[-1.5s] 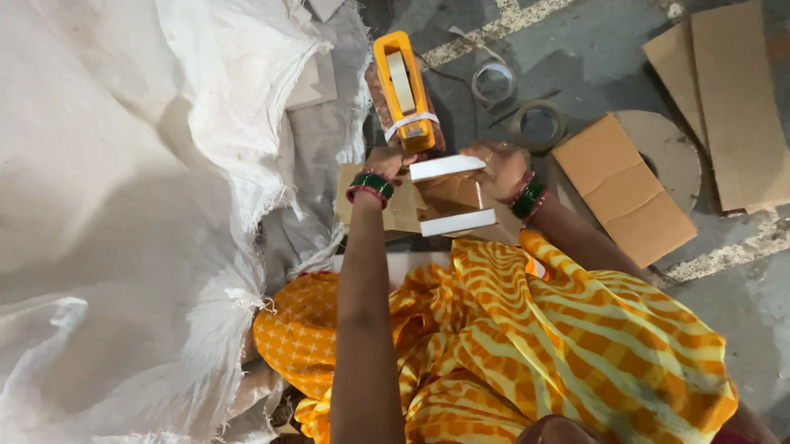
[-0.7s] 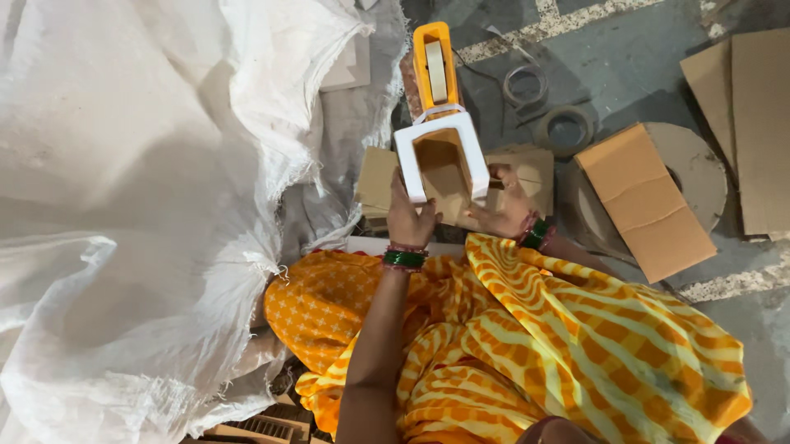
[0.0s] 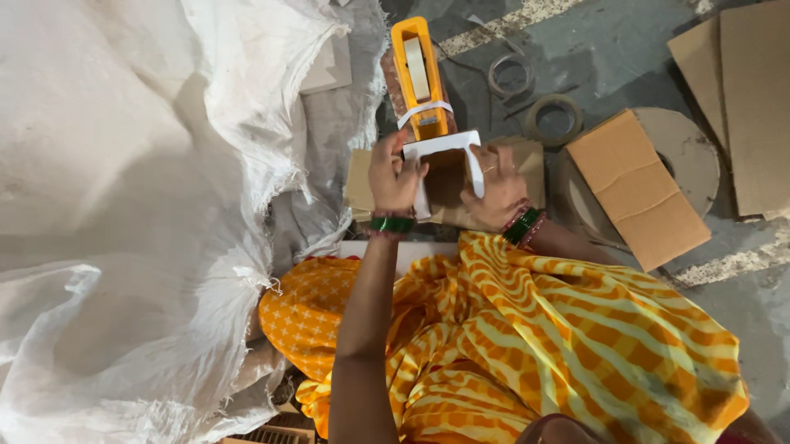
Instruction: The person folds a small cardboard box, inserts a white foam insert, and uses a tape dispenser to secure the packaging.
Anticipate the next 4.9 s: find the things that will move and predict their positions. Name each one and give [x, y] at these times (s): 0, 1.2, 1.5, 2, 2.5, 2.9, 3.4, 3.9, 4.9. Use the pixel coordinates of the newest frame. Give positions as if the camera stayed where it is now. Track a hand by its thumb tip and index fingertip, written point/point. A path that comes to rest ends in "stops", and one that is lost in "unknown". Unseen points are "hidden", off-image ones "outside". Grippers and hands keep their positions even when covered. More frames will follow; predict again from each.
white foam box with cardboard lining: [444, 173] [434, 176] [438, 174] [443, 177] [440, 176] [443, 181] [447, 180] [448, 202] hidden
left hand: [412, 162]/[405, 135] [441, 198]/[435, 191] [446, 184]/[446, 177] [445, 162]/[457, 155] [467, 196]/[462, 186] [443, 130]/[427, 140] [441, 139]/[435, 141] [401, 156]/[394, 158] [261, 161]/[222, 105]
right hand: [469, 192]/[475, 146] [460, 209]/[461, 154] [463, 213]/[463, 155] [459, 213]/[466, 153] [468, 209]/[464, 159] [461, 200]/[461, 168] [467, 195]/[465, 171] [477, 224]/[478, 185] [545, 192]/[546, 192]

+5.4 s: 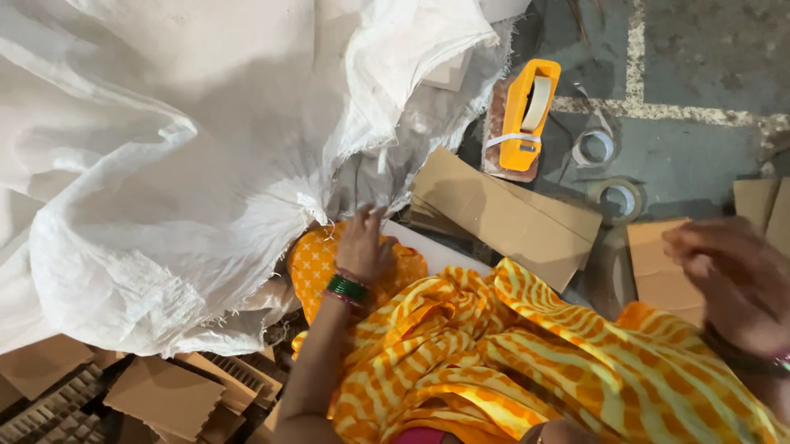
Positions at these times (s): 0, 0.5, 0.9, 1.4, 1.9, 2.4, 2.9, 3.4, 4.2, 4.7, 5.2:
white foam insert: hidden hidden hidden hidden hidden [356, 173] [478, 216] [505, 219] [517, 231] [520, 229] [531, 224]
left hand: [394, 242]/[386, 209] [422, 258]/[420, 224] [422, 257]/[420, 224] [391, 213]/[388, 187] [344, 166]/[321, 154] [341, 184]/[314, 170] [516, 233]/[514, 187] [566, 217]/[549, 186] [509, 235]/[507, 221] [450, 208]/[416, 176] [526, 240]/[498, 203]
right hand: [686, 274]/[684, 262] [601, 437]/[608, 414] [624, 440]/outside [659, 385]/[677, 376] [649, 374]/[641, 343] [593, 268]/[591, 252] [557, 279]/[584, 272] [549, 264]/[577, 254] [546, 248]/[577, 239] [542, 250]/[571, 230] [546, 231]/[586, 208]

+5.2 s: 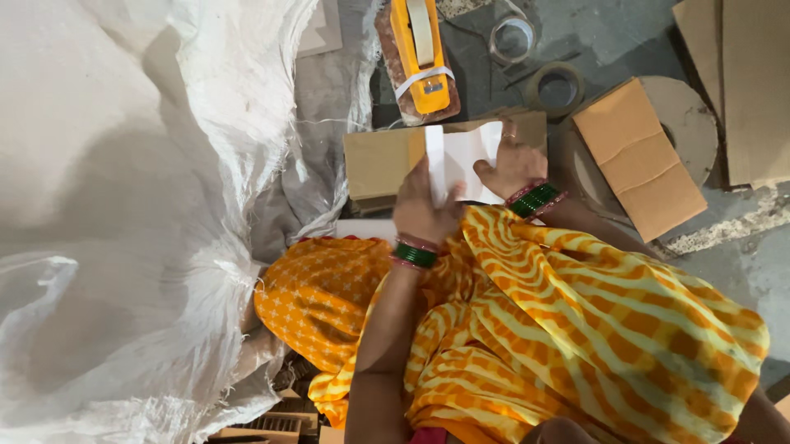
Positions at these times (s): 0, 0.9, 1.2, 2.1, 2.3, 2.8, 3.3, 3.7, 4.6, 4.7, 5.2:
white foam insert: [462, 163] [471, 160] [474, 160] [450, 180] [450, 181] [452, 185] [451, 187] [476, 191] [462, 152] [461, 154] [453, 157]
creased brown cardboard piece: [639, 158] [639, 158] [648, 156] [480, 145] [483, 148] [486, 151] [474, 135] [466, 151] [464, 159] [463, 160] [456, 160]
left hand: [460, 185]/[418, 156] [472, 219]/[456, 128] [475, 213]/[460, 128] [470, 195]/[443, 131] [472, 204]/[467, 146] [477, 204]/[465, 148] [477, 204]/[455, 134] [480, 210]/[454, 133] [485, 211]/[448, 131] [479, 212]/[450, 129] [483, 223]/[438, 135]
right hand: [481, 162]/[514, 118] [614, 188]/[696, 125] [623, 196]/[705, 141] [477, 195]/[505, 136] [476, 182]/[498, 129] [541, 240]/[516, 179] [529, 174]/[503, 168] [493, 180]/[477, 176] [477, 203]/[462, 181] [481, 210]/[462, 185] [484, 195]/[460, 198]

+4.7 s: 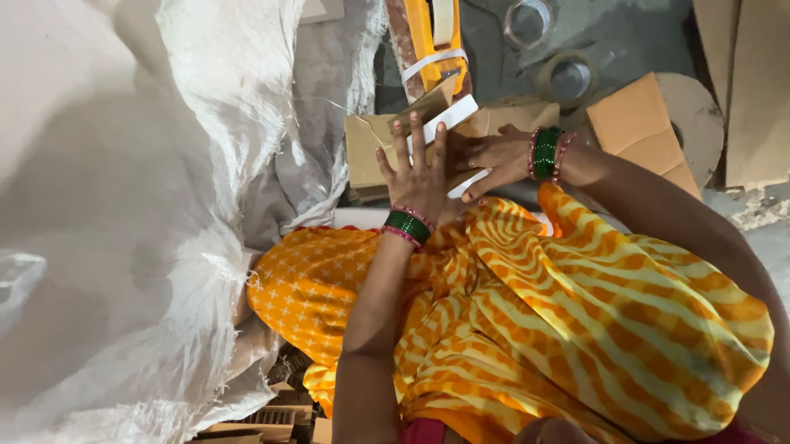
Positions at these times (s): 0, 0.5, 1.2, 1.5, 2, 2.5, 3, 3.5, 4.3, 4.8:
white foam insert: [449, 143] [441, 146] [436, 140] [429, 142] [434, 149] [435, 148] [438, 151] [439, 153] [443, 165] [442, 164]
left hand: [468, 204]/[439, 117] [472, 216]/[426, 123] [447, 208]/[434, 112] [426, 190]/[439, 109] [429, 186]/[438, 112] [432, 195]/[440, 114] [436, 197]/[436, 114] [430, 200]/[434, 117] [435, 201]/[445, 136] [430, 205]/[443, 138]
right hand: [469, 203]/[451, 175] [473, 186]/[449, 188] [460, 192]/[448, 166] [450, 190]/[444, 163] [440, 165]/[471, 80] [457, 165]/[464, 84] [445, 66]/[445, 64] [459, 143]/[454, 137] [449, 81]/[449, 95] [442, 109]/[443, 107]

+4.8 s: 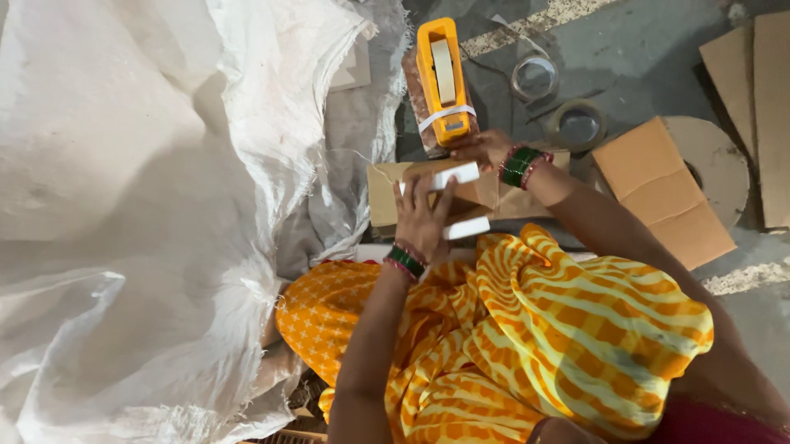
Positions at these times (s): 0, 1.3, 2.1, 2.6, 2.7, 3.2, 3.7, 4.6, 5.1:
white foam insert: [453, 201] [481, 176] [480, 175] [477, 182] [479, 189] [479, 178] [476, 188] [452, 179] [458, 177]
creased brown cardboard piece: [464, 199] [478, 179] [479, 176] [476, 182] [477, 190] [479, 179] [476, 188] [451, 180] [458, 175]
left hand: [443, 239]/[452, 178] [445, 113]/[441, 114] [459, 180]/[458, 182] [436, 145]/[437, 137] [446, 143]/[444, 145] [446, 138]/[445, 137] [417, 174]/[411, 174] [416, 171]/[422, 141] [433, 179]/[426, 128]
right hand: [455, 153]/[457, 150] [492, 219]/[487, 133] [495, 220]/[489, 131] [499, 219]/[490, 142] [494, 222]/[490, 146] [495, 216]/[489, 137] [489, 230]/[491, 151] [496, 168]/[495, 156] [446, 104]/[455, 102]

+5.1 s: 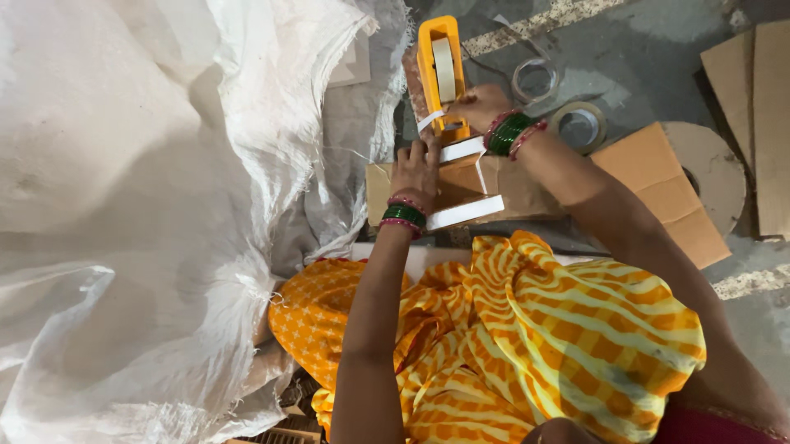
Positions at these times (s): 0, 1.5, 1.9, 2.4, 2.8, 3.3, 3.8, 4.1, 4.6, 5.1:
white foam insert: [459, 185] [453, 187] [453, 187] [450, 190] [452, 196] [457, 206] [487, 181] stops
creased brown cardboard piece: [459, 183] [454, 187] [454, 187] [453, 190] [455, 195] [459, 205] [487, 181] stops
left hand: [434, 186]/[429, 135] [435, 163]/[440, 143] [433, 167]/[439, 145] [427, 172]/[438, 150] [428, 189]/[439, 152] [433, 185]/[444, 166] [468, 153]/[475, 131] [449, 116]/[428, 102] [465, 142]/[468, 146] [461, 164]/[461, 165]
right hand: [449, 111]/[458, 108] [469, 160]/[467, 158] [466, 176]/[470, 175] [471, 164]/[474, 143] [449, 137]/[451, 138] [459, 157]/[456, 148] [494, 176]/[491, 127] [495, 156]/[496, 133] stops

